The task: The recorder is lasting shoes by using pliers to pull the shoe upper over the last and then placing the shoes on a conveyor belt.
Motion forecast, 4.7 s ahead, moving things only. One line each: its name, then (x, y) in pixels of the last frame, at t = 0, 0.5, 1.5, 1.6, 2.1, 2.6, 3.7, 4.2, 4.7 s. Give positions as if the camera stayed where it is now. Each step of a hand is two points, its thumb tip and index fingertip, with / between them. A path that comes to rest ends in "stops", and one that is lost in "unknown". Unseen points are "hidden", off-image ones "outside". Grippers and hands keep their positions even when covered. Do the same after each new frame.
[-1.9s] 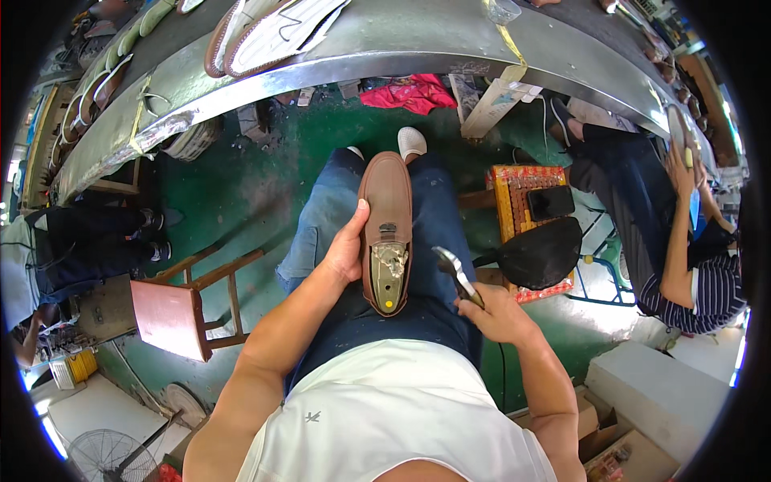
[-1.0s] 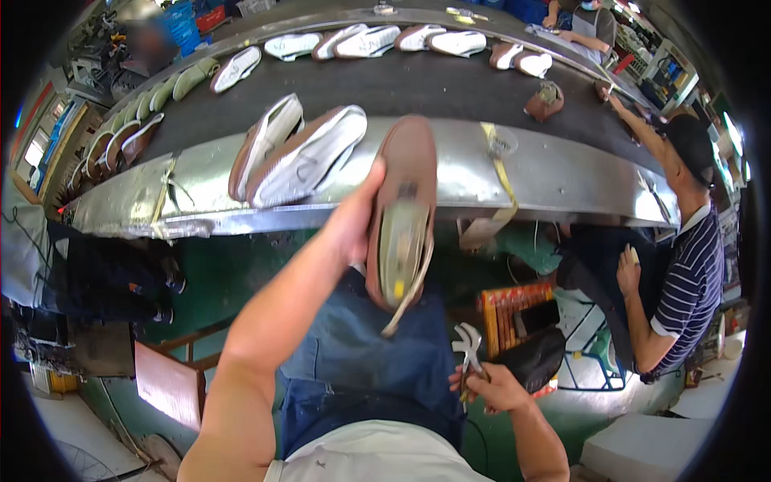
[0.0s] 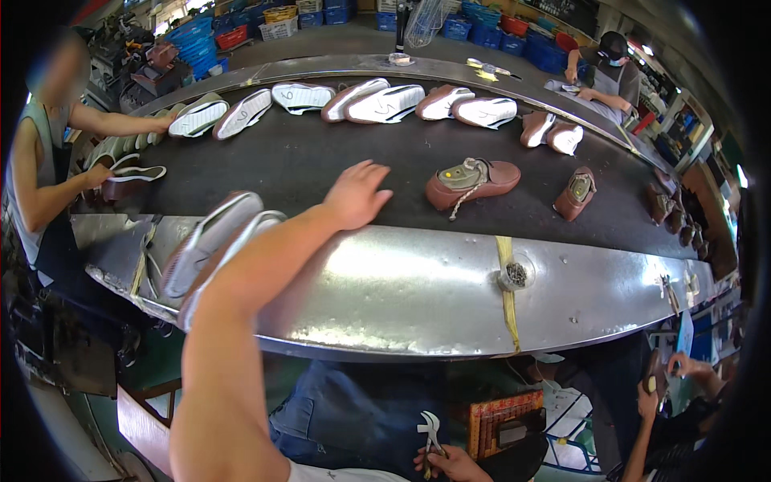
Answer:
metal lasting pliers: (430, 440) (432, 415) (416, 419) (416, 421) (403, 443) outside outside (348, 460) (346, 456)
brown loafer with white underside: (385, 104) (387, 102) (314, 217) (286, 259) (294, 281) (323, 481) (316, 481) (318, 473) (320, 468)
brown loafer with white underside: (353, 98) (360, 92) (284, 196) (263, 219) (255, 229) stops
left hand: (387, 194)/(384, 169) (356, 110)/(340, 95) (294, 237)/(264, 226) (267, 290)/(243, 260) (341, 249)/(324, 210) (333, 478)/(323, 415) (312, 457)/(315, 434) (314, 446)/(316, 428) (312, 440)/(314, 418)
right hand: (428, 456)/(419, 456) (429, 427)/(420, 432) (418, 430)/(406, 433) (414, 433)/(403, 436) (395, 455)/(388, 456) outside outside (354, 476)/(359, 468) outside/(347, 476)

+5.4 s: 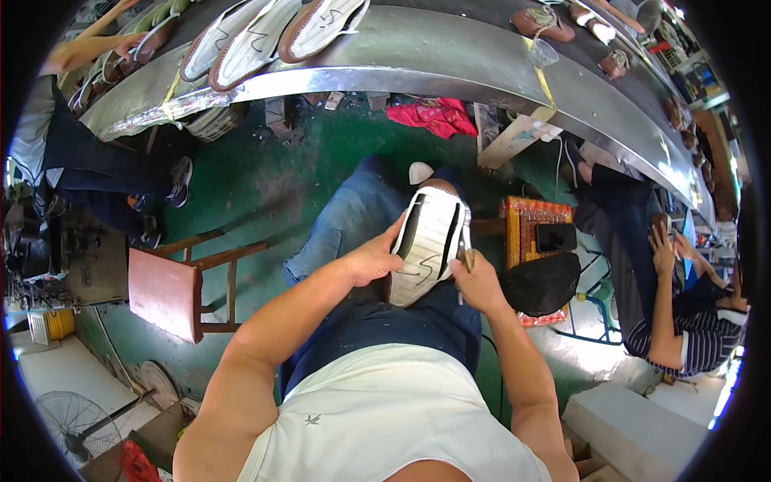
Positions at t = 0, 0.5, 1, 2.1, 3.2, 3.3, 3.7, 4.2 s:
metal lasting pliers: (466, 246) (437, 274) (436, 254) (451, 226) (487, 274) (487, 275) (454, 273) (441, 260)
brown loafer with white underside: (425, 245) (431, 255) (424, 243) (431, 242) (431, 215) (439, 224) (428, 255) (419, 255)
left hand: (403, 266)/(408, 213) (412, 279)/(404, 239) (397, 238)/(394, 228) (428, 259)/(434, 226) (421, 236)/(427, 165) (451, 221)/(449, 153) (412, 255)/(413, 238) (405, 225)/(421, 226)
right hand: (451, 265)/(459, 262) (462, 297)/(464, 273) (453, 280)/(459, 256) (464, 237)/(467, 241) (484, 295)/(474, 293) (479, 301)/(475, 295) (464, 305)/(464, 290) (446, 286)/(457, 284)

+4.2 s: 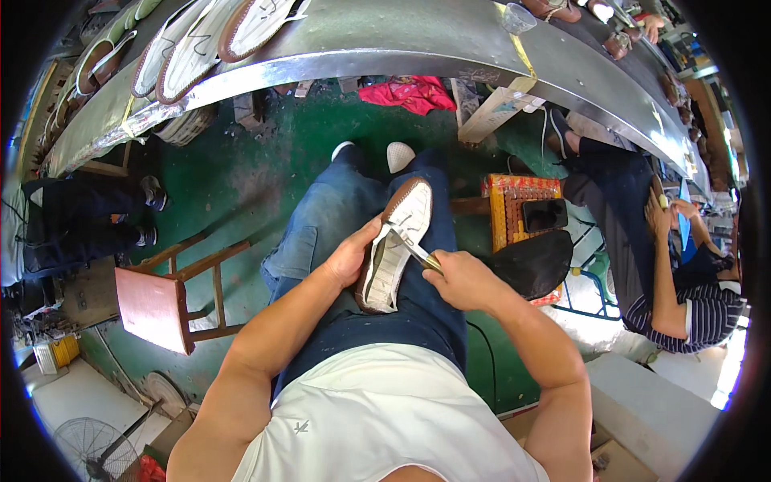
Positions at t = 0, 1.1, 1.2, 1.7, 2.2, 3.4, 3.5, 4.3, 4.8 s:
metal lasting pliers: (418, 251) (453, 250) (448, 229) (438, 256) (404, 274) (405, 305) (404, 304) (447, 267) (440, 248)
brown loafer with white underside: (395, 246) (402, 246) (401, 247) (398, 248) (399, 249) (402, 247) (400, 246) (386, 242) outside
left hand: (376, 216)/(395, 214) (414, 226)/(409, 215) (416, 231)/(409, 217) (415, 234)/(413, 223) (416, 236)/(411, 222) (402, 257)/(393, 218) (401, 256)/(391, 218) (362, 273)/(371, 235) outside
right hand: (425, 279)/(437, 275) (450, 270)/(442, 280) (450, 254)/(445, 265) (445, 281)/(453, 291) (416, 297)/(435, 285) (417, 325)/(433, 306) (419, 329)/(435, 313) (447, 283)/(442, 291) (450, 256)/(435, 273)

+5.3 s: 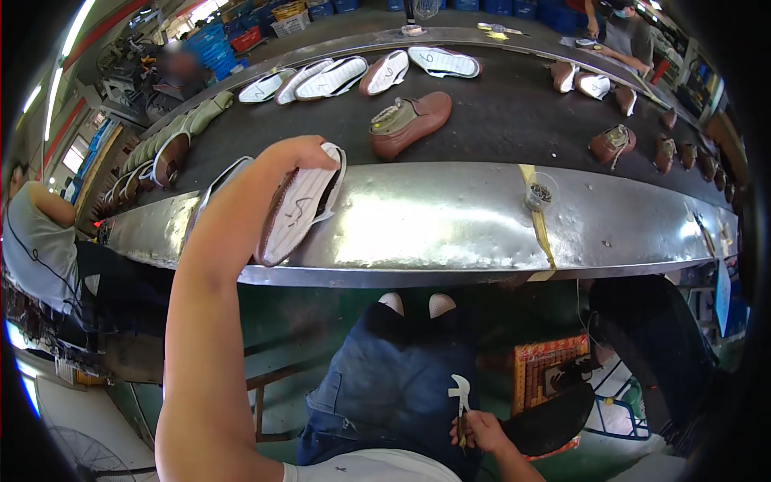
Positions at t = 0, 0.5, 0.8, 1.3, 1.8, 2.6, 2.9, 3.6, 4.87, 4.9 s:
metal lasting pliers: (461, 404) (456, 422) (429, 439) (409, 433) (419, 411) (423, 399) (434, 409) (426, 435) (435, 394) (435, 392)
brown loafer with white underside: (301, 205) (352, 395) (370, 435) (364, 450) (372, 436) (368, 432) (386, 425) (411, 428) (413, 414) (410, 414)
left hand: (342, 157)/(328, 132) (352, 355)/(349, 304) (370, 389)/(378, 366) (378, 417)/(384, 378) (378, 404)/(390, 371) (379, 397)/(384, 371) (373, 422)/(378, 394) (393, 417)/(411, 405) (407, 424)/(411, 393) (404, 422)/(403, 390)
right hand: (469, 411)/(454, 424) (444, 448)/(445, 439) (424, 469)/(425, 458) (409, 462)/(414, 460) (420, 433)/(426, 421) (419, 428)/(430, 419) (417, 431)/(425, 426) (442, 459)/(448, 443) (440, 413)/(452, 414) (441, 412)/(453, 414)

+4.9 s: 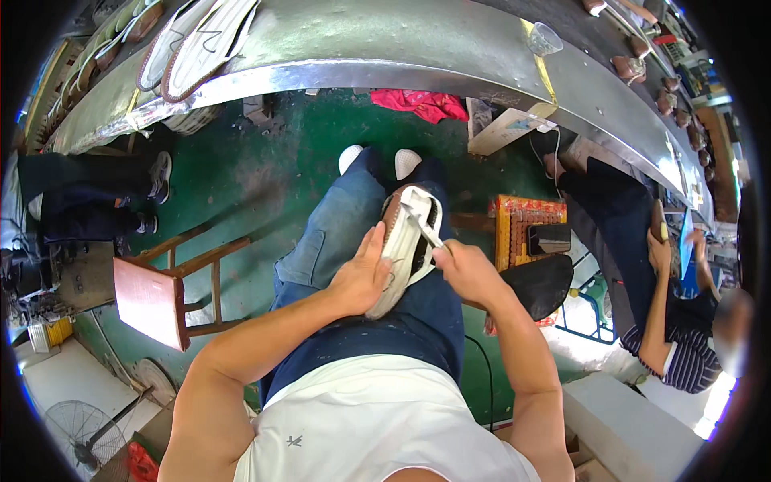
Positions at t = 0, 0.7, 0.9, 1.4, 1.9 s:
metal lasting pliers: (425, 229) (417, 271) (419, 270) (469, 268) (435, 275)
left hand: (391, 266)/(388, 227) (388, 285)/(374, 245) (388, 301)/(376, 247) (426, 206)/(406, 167) (401, 256)/(395, 250)
right hand: (435, 251)/(444, 258) (426, 280)/(429, 284) (425, 287)/(427, 294) (458, 296)/(455, 289) (444, 309)/(446, 308)

